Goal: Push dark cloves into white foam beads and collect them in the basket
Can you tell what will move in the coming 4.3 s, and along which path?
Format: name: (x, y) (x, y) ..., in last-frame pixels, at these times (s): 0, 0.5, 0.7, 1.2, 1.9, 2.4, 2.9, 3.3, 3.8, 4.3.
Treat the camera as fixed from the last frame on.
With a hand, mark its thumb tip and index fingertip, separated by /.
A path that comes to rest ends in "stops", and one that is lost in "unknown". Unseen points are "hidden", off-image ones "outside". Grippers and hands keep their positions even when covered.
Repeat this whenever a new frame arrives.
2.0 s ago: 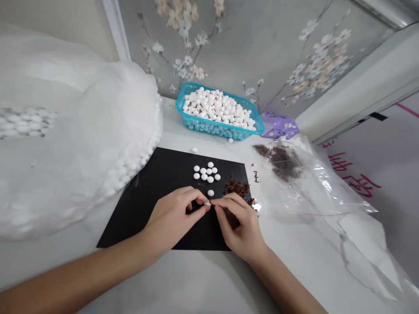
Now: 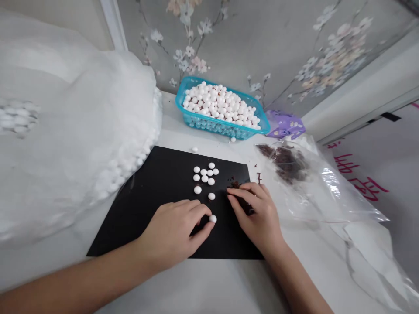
white foam bead: (213, 219) (209, 211) (209, 212) (210, 211) (208, 212) (209, 209) (206, 207) (220, 202) stops
white foam bead: (211, 181) (211, 181) (211, 181) (211, 181) (211, 181) (211, 181) (217, 186) (211, 204) (209, 214) (209, 214)
left hand: (211, 220)/(209, 220) (207, 212)/(206, 212) (206, 214)/(206, 214) (207, 212)/(208, 214) (204, 213)/(203, 217) (207, 212)/(206, 213) (204, 212)/(206, 208) (211, 210)/(209, 206) (205, 217)/(204, 215) (205, 216)/(205, 214)
right hand: (235, 196)/(228, 192) (225, 206)/(221, 205) (218, 208)/(212, 209) (221, 209)/(213, 209) (220, 223)/(211, 218) (227, 199)/(219, 199) (219, 192)/(217, 187) (217, 205)/(213, 203) (220, 182)/(213, 183) (219, 211)/(214, 211)

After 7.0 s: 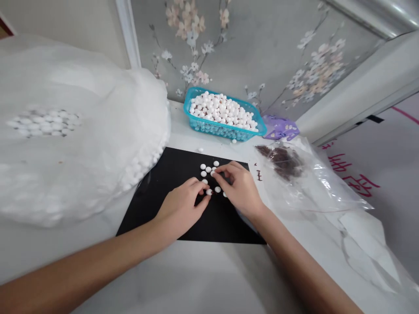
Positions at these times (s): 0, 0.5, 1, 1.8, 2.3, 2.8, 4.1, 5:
white foam bead: (213, 174) (220, 198) (220, 210) (217, 206) (218, 205) (217, 204) (216, 204) (213, 199)
left hand: (207, 196)/(209, 194) (218, 202)/(218, 199) (217, 212)/(217, 212) (213, 209)/(215, 208) (214, 209)/(216, 207) (216, 208)/(214, 209) (215, 208)/(213, 213) (211, 203)/(211, 203)
right hand: (217, 175)/(214, 175) (227, 195)/(223, 195) (239, 191)/(235, 193) (235, 197)/(229, 192) (231, 202)/(230, 199) (232, 208)/(221, 207) (227, 213)/(226, 207) (218, 176)/(214, 169)

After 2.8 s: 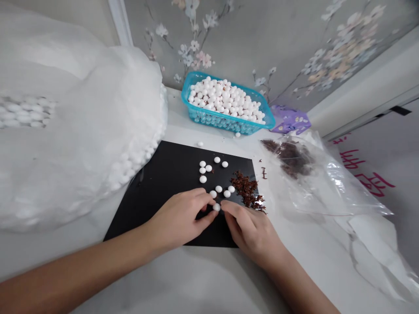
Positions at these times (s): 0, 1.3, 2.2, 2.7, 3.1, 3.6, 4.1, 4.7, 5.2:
white foam bead: (209, 167) (209, 167) (209, 167) (209, 167) (209, 167) (209, 167) (209, 167) (206, 169) (206, 179)
left hand: (215, 210)/(214, 211) (214, 211)/(212, 215) (210, 204)/(210, 205) (209, 205)/(210, 204) (208, 205)/(210, 203) (209, 204)/(210, 204) (210, 207)/(211, 204) (210, 202)/(209, 205) (203, 177)/(206, 171)
right hand: (233, 211)/(221, 211) (227, 216)/(227, 209) (219, 174)/(214, 167) (217, 163)/(215, 167) (215, 169)/(212, 169) (224, 169)/(214, 171) (215, 170)/(212, 172) (210, 175)/(207, 177) (211, 189)/(206, 190)

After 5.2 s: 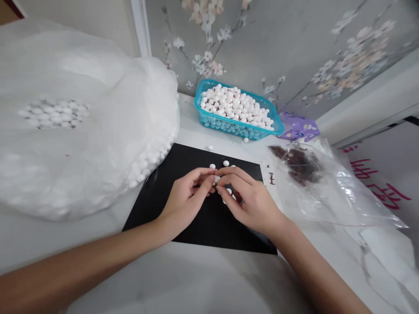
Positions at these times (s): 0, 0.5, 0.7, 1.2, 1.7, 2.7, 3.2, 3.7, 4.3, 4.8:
white foam bead: (217, 180) (221, 181) (222, 181) (221, 181) (220, 180) (219, 176) (217, 176) (219, 175) (216, 175) (223, 194)
left hand: (215, 177)/(217, 172) (222, 179)/(225, 176) (222, 179)/(226, 176) (223, 181)/(225, 178) (221, 180)/(224, 177) (217, 176)/(193, 184) (217, 175)/(194, 183) (217, 173)/(197, 182) (216, 171)/(205, 180) (230, 196)/(230, 193)
right hand: (223, 189)/(218, 190) (234, 179)/(229, 179) (233, 180)/(229, 178) (231, 181)/(226, 181) (229, 182)/(224, 177) (221, 183)/(223, 183) (220, 185)/(220, 183) (222, 183)/(222, 181) (224, 179)/(225, 174) (233, 166)/(229, 163)

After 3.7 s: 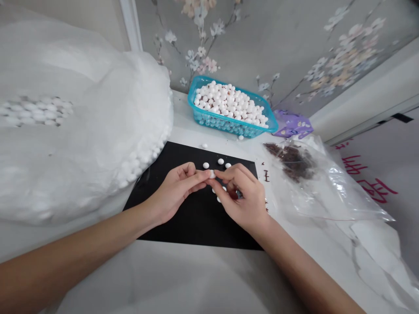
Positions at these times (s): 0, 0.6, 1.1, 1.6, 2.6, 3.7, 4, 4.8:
white foam bead: (212, 174) (210, 174) (219, 193) (222, 234) hidden hidden hidden hidden
white foam bead: (228, 166) (228, 164) (228, 164) (279, 206) (265, 246) (255, 232) (257, 235) (262, 241)
left hand: (210, 172)/(190, 181) (208, 169)/(198, 179) (223, 196)/(224, 192) (219, 232)/(217, 227) (262, 249)/(249, 234) (252, 241)/(249, 225) (253, 244)/(254, 233) (251, 247)/(251, 238)
right hand: (215, 182)/(215, 180) (217, 178)/(218, 173) (227, 165)/(223, 161) (272, 207)/(269, 198) (321, 245)/(308, 242) (280, 234)/(272, 244) (276, 233)/(270, 245) (279, 243)/(273, 247)

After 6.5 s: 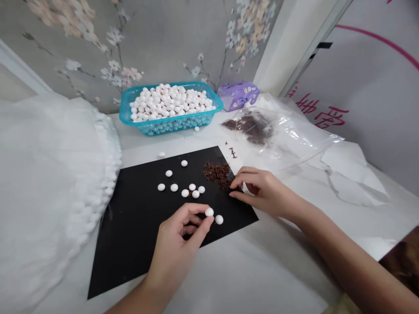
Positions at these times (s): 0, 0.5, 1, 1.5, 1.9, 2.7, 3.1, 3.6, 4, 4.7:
white foam bead: (209, 212) (207, 210) (208, 213) (207, 213) (205, 211) (205, 212) (205, 213) (212, 221) (205, 215) (207, 215)
white foam bead: (184, 163) (184, 163) (184, 163) (184, 163) (184, 163) (184, 163) (184, 163) (184, 163) (188, 161) (201, 206)
dark clove: hidden (223, 188) (210, 204) (210, 207) (207, 206) hidden hidden hidden hidden hidden
left hand: (212, 218)/(208, 212) (211, 214)/(208, 210) (211, 217)/(209, 212) (208, 218)/(206, 215) (206, 216)/(205, 214) (203, 213)/(189, 218) (202, 212)/(188, 220) (215, 225)/(212, 218) (207, 220)/(208, 210) (203, 211)/(202, 205)
right hand: (233, 194)/(231, 193) (231, 189)/(224, 192) (216, 201)/(213, 206) (213, 211)/(210, 208) (210, 220)/(208, 207) (208, 220)/(207, 210) (208, 218)/(206, 213) (201, 175)/(199, 171) (190, 166)/(188, 164) (228, 190)/(221, 190)

